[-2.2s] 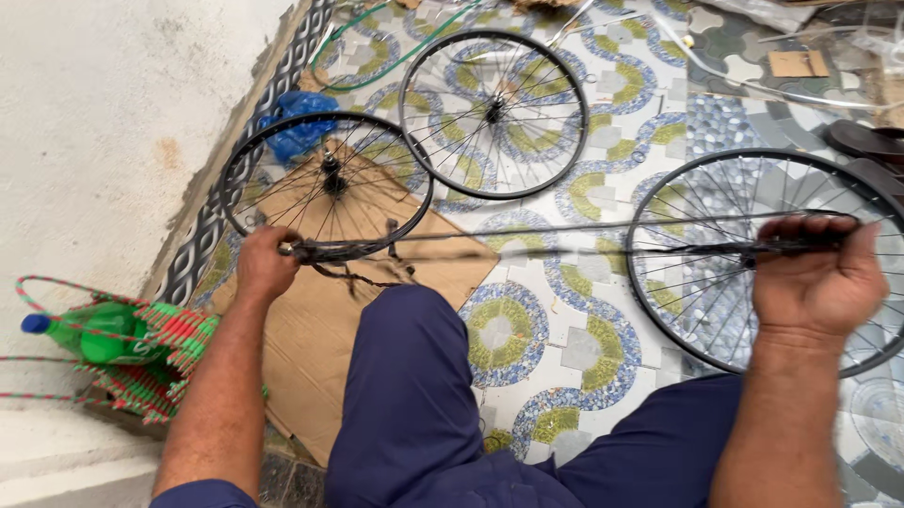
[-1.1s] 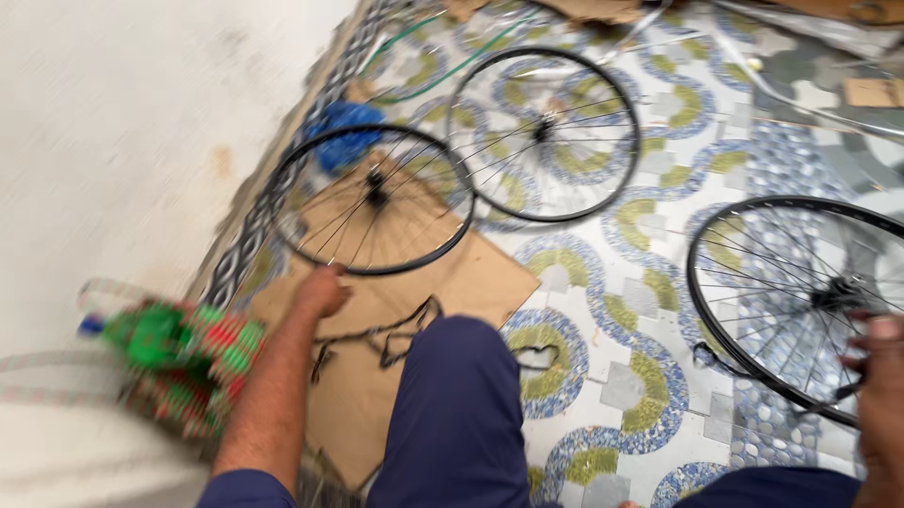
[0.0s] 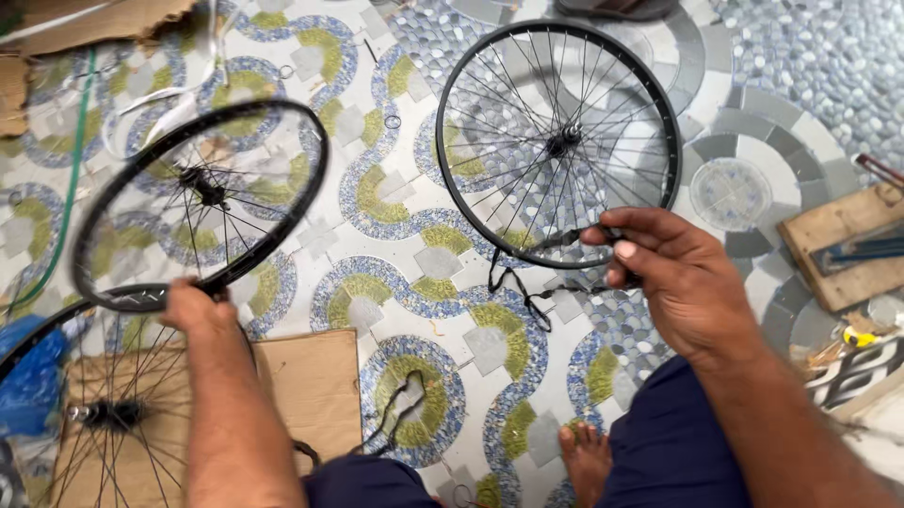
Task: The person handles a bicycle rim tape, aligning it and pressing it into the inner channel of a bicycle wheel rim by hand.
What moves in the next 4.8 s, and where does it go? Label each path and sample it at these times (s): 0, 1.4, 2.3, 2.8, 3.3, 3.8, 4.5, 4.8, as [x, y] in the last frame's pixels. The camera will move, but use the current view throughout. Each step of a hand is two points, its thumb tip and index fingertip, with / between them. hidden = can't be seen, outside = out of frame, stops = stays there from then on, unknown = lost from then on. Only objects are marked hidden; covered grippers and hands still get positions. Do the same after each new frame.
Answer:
black spoked bicycle wheel: [202, 195] [475, 382] [493, 465] stops
black rim tape: [544, 275] [558, 312] [656, 308] [466, 391] [441, 308] [512, 332] [619, 265] [574, 372]
left hand: [181, 301]/[166, 308] [373, 497]/[304, 466] outside [414, 416]/[427, 391] [307, 376]/[299, 367] [367, 401]/[356, 399] [468, 166]/[405, 152] [418, 423]/[413, 407]
right hand: [623, 248]/[610, 221] [624, 334]/[620, 295] [671, 321]/[653, 282] [524, 377]/[494, 355] [616, 267]/[604, 264] [702, 266]/[686, 243] [674, 287]/[672, 264] [763, 275]/[752, 269]

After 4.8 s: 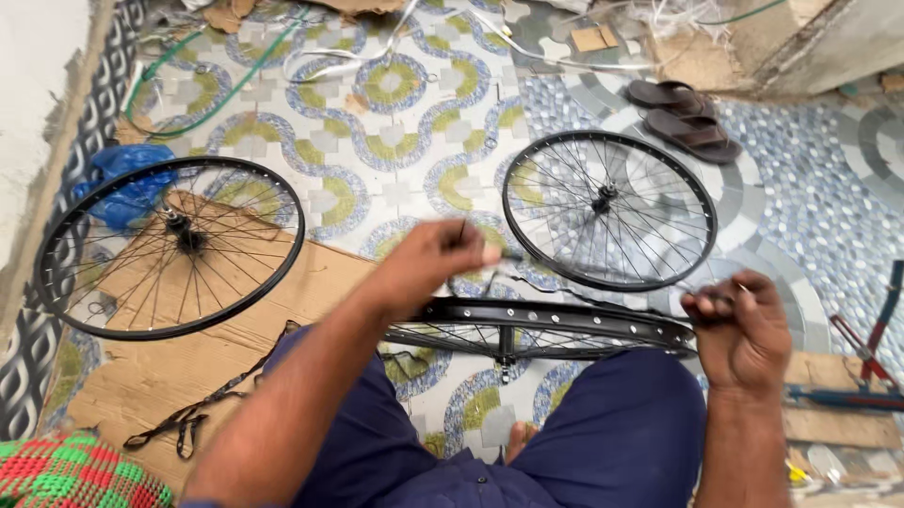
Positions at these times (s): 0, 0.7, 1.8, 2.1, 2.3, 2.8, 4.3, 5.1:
black spoked bicycle wheel: [511, 332] [511, 332] [514, 333] [512, 333] [510, 334] [510, 334] [504, 315] [495, 308]
black rim tape: [593, 294] [651, 314] [625, 323] [622, 329] [621, 327] [600, 325] [543, 299] [527, 283]
left hand: [496, 254]/[486, 258] [460, 275]/[452, 287] [417, 315]/[405, 313] [408, 327]/[397, 318] [406, 331]/[395, 319] [422, 325]/[424, 313] [467, 303]/[431, 286] [412, 276]/[376, 267]
right hand: [741, 295]/[735, 289] [894, 348]/[895, 339] [840, 347]/[851, 347] [856, 349]/[867, 353] [853, 348]/[866, 352] [782, 344]/[788, 338] [680, 332]/[682, 317] [709, 329]/[714, 320]

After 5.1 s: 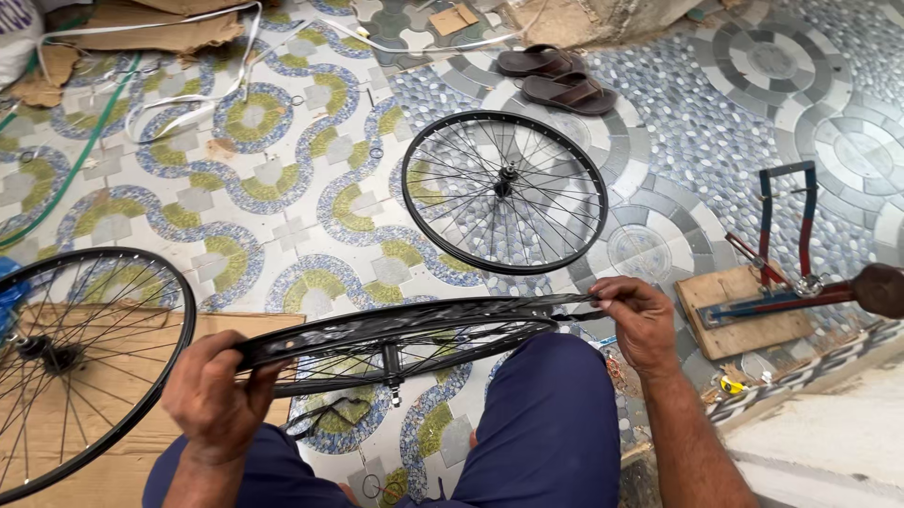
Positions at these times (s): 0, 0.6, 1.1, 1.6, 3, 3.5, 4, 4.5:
black spoked bicycle wheel: [393, 350] [384, 347] [346, 309] [385, 326] [343, 329] [325, 316] [332, 317] [328, 323]
black rim tape: [417, 316] [395, 313] [323, 217] [376, 247] [377, 235] [346, 247] [359, 258] [343, 260]
left hand: [286, 351]/[239, 354] [270, 343]/[223, 344] [82, 310]/[75, 319] [168, 306]/[193, 305] [164, 320]/[193, 324] [227, 309]/[265, 309] [284, 321]/[314, 321] [293, 323]/[320, 323]
right hand: [603, 303]/[604, 294] [557, 323]/[556, 312] [586, 289]/[575, 282] [649, 363]/[648, 365] [606, 451]/[587, 446] [656, 495]/[640, 466] [648, 503]/[619, 489] [609, 494]/[581, 475]

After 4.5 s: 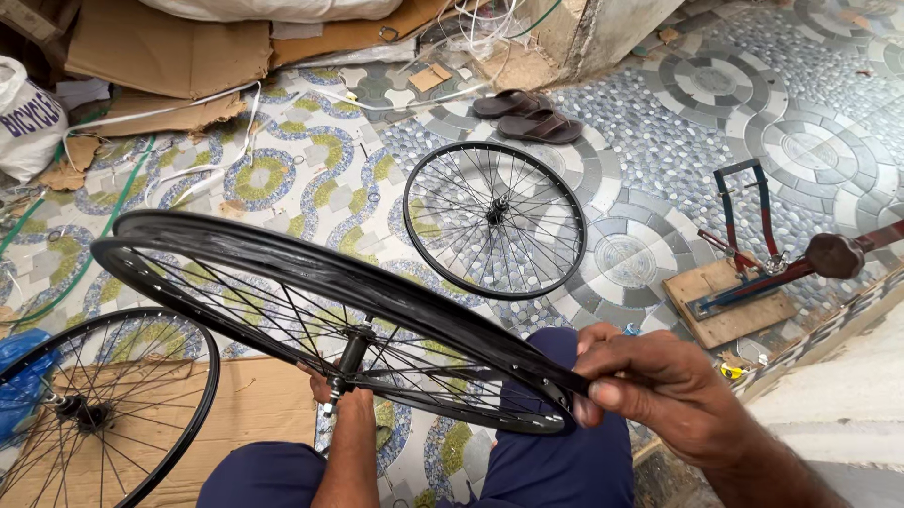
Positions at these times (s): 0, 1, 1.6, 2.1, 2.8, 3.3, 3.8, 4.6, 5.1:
black spoked bicycle wheel: [346, 336] [328, 330] [392, 284] [386, 251] [372, 238] [378, 223] [340, 239] [339, 240] [344, 261]
black rim tape: [353, 278] [339, 298] [444, 263] [436, 243] [419, 222] [405, 238] [381, 253] [384, 262] [397, 304]
left hand: [308, 358]/[333, 355] [337, 357]/[360, 354] [413, 371]/[438, 373] [428, 360]/[441, 359] [418, 347]/[444, 347] [419, 180]/[372, 153] [353, 171]/[327, 160] [353, 170]/[316, 157] [364, 223]/[332, 212]
right hand: [604, 394]/[580, 387] [596, 416]/[591, 392] [510, 392]/[509, 370] [470, 348]/[471, 333] [428, 318]/[439, 297] [396, 303]/[404, 281] [396, 296]/[401, 282] [405, 314]/[401, 318] [419, 326]/[427, 308]

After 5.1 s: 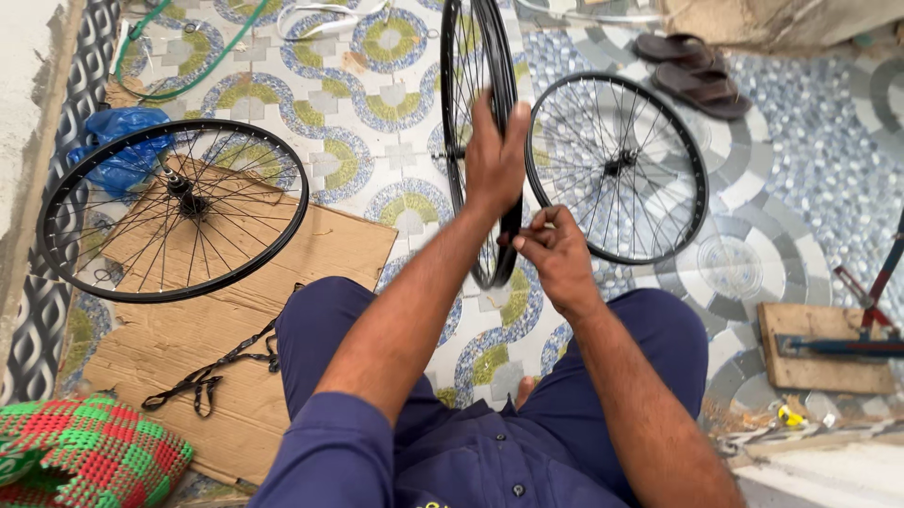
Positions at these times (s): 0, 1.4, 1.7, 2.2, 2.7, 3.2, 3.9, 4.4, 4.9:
black spoked bicycle wheel: [477, 147] [491, 224] [498, 237] [501, 253] [496, 260] [503, 261] [496, 210] [490, 195] [497, 201]
black rim tape: [510, 212] [522, 247] [529, 226] [532, 246] [524, 253] [533, 256] [521, 195] [513, 161] [516, 189]
left hand: [521, 114]/[485, 91] [501, 126]/[497, 122] [484, 134]/[488, 142] [515, 133]/[515, 127] [499, 137]/[509, 127] [510, 141]/[520, 131] [498, 230]/[486, 199] [489, 265]/[482, 236] [480, 292]/[478, 277]
right hand: [520, 242]/[535, 228] [535, 338]/[557, 333] [547, 312]/[570, 307] [545, 295]/[565, 281] [561, 267]/[523, 223] [541, 266]/[528, 206] [511, 302]/[521, 250] [500, 216]/[511, 177] [511, 167]/[523, 135]

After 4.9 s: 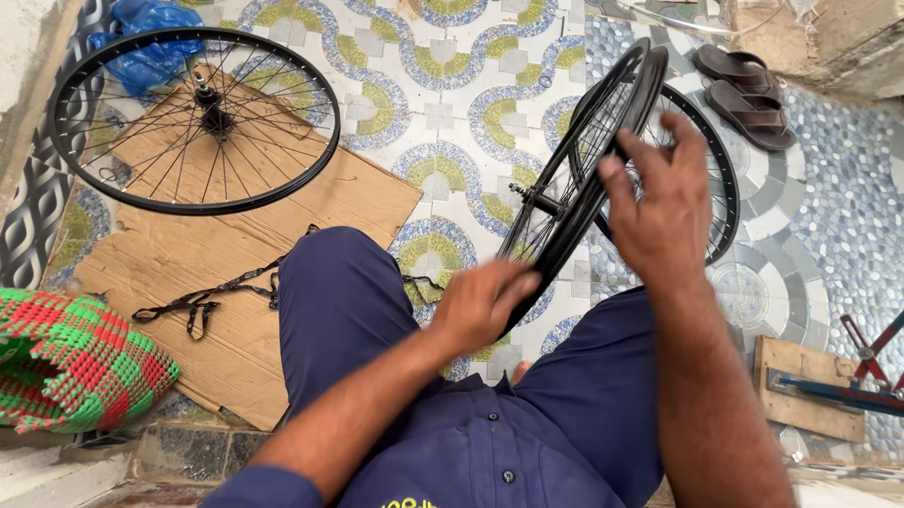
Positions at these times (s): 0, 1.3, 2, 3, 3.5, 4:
black spoked bicycle wheel: [576, 195] [566, 212] [559, 220] [566, 223] stops
black rim tape: [600, 186] [617, 176] [611, 180] [621, 193] [629, 198] [613, 202]
left hand: [533, 281]/[529, 266] [535, 289]/[537, 287] [557, 299]/[562, 278] [571, 306]/[573, 299] [570, 310]/[576, 297] [565, 304]/[568, 292]
right hand: [606, 163]/[625, 133] [559, 292]/[543, 276] [565, 282]/[575, 256] [584, 299]/[630, 237] [579, 295]/[601, 253] [579, 300]/[590, 256]

